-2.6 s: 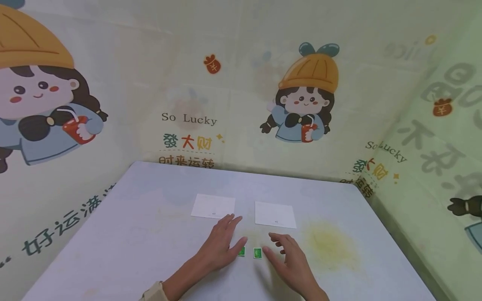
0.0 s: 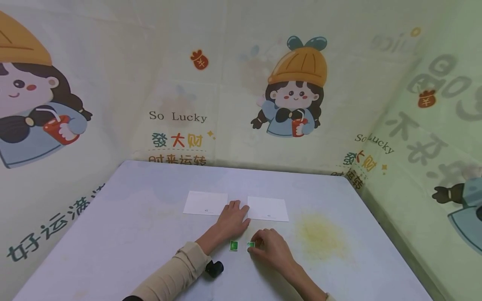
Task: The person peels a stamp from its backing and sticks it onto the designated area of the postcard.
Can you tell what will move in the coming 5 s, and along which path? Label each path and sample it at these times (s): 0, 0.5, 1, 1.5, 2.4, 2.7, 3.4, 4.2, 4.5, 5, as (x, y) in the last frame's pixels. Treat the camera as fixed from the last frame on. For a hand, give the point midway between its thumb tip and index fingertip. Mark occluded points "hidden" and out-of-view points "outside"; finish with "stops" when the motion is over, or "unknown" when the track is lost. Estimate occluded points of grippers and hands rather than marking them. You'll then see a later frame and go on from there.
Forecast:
green postage stamp: (252, 245) (251, 248) (250, 246) (249, 244) (247, 245) (247, 244) (249, 239) (245, 241) stops
left hand: (248, 216) (248, 217) (245, 216) (242, 223) (245, 245) (246, 246) (245, 245) (243, 248) stops

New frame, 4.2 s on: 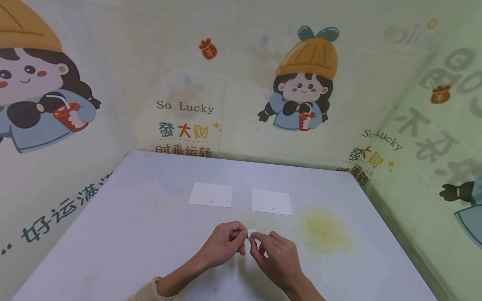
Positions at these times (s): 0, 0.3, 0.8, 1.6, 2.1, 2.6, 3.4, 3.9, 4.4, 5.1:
green postage stamp: (252, 232) (250, 233) (249, 232) (245, 231) (247, 233) (249, 238) (257, 229) (270, 222) (281, 214) (286, 209)
translucent stamp backing: hidden hidden (254, 235) (257, 240) (255, 266) stops
left hand: (249, 239) (249, 239) (246, 239) (239, 237) (242, 239) (244, 243) (255, 236) (261, 224) (262, 214) (260, 207)
right hand: (252, 243) (252, 242) (256, 238) (265, 237) (254, 243) (252, 251) (263, 236) (273, 228) (284, 220) (290, 215)

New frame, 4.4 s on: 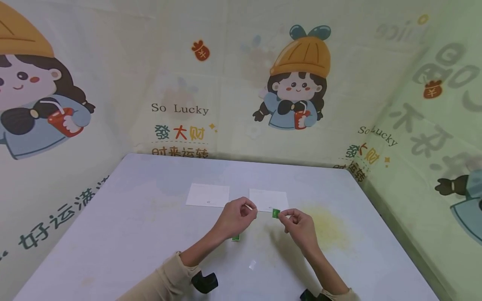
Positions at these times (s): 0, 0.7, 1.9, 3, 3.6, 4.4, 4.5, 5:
green postage stamp: (276, 213) (282, 208) (287, 197) (282, 195) stops
right hand: (280, 219) (286, 213) (292, 201) (288, 199) stops

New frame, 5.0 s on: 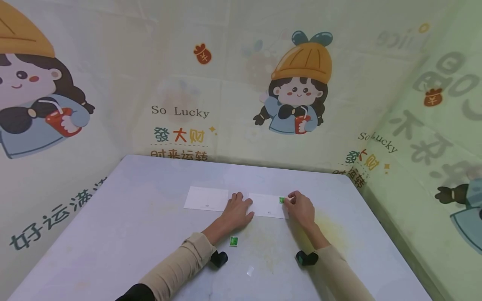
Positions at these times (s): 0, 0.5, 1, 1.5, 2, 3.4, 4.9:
left hand: (252, 210) (252, 210) (252, 210) (252, 210) (252, 210) (252, 209) (226, 211)
right hand: (288, 201) (278, 204) (276, 208) (276, 208) (278, 208) (287, 200) (262, 210)

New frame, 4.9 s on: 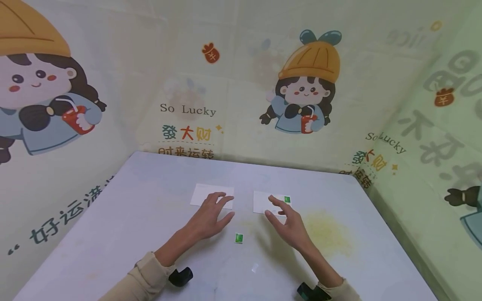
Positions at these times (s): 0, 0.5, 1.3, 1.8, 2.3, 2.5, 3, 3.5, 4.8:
green postage stamp: (239, 238) (239, 238) (239, 238) (239, 238) (238, 238) (238, 238) (238, 234) (240, 226) (240, 230)
left hand: (232, 208) (216, 209) (211, 215) (210, 216) (209, 217) (209, 217) (211, 219) (225, 225) (238, 241)
right hand: (268, 208) (256, 214) (241, 240) (239, 248) (240, 246) (240, 246) (241, 239) (245, 229) (244, 234)

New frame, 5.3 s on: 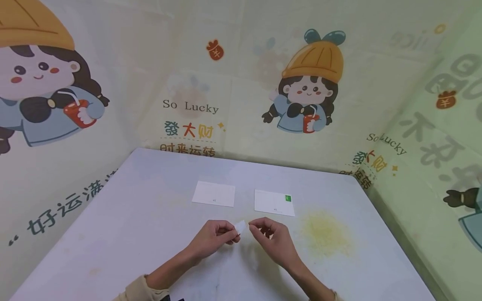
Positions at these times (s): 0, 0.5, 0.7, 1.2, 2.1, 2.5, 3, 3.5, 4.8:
translucent stamp backing: hidden hidden hidden hidden (244, 235) (247, 230) (250, 235) (250, 259) hidden
right hand: (248, 230) (245, 238) (244, 239) (244, 241) (246, 239) (253, 235) (256, 234) (251, 238) (240, 248)

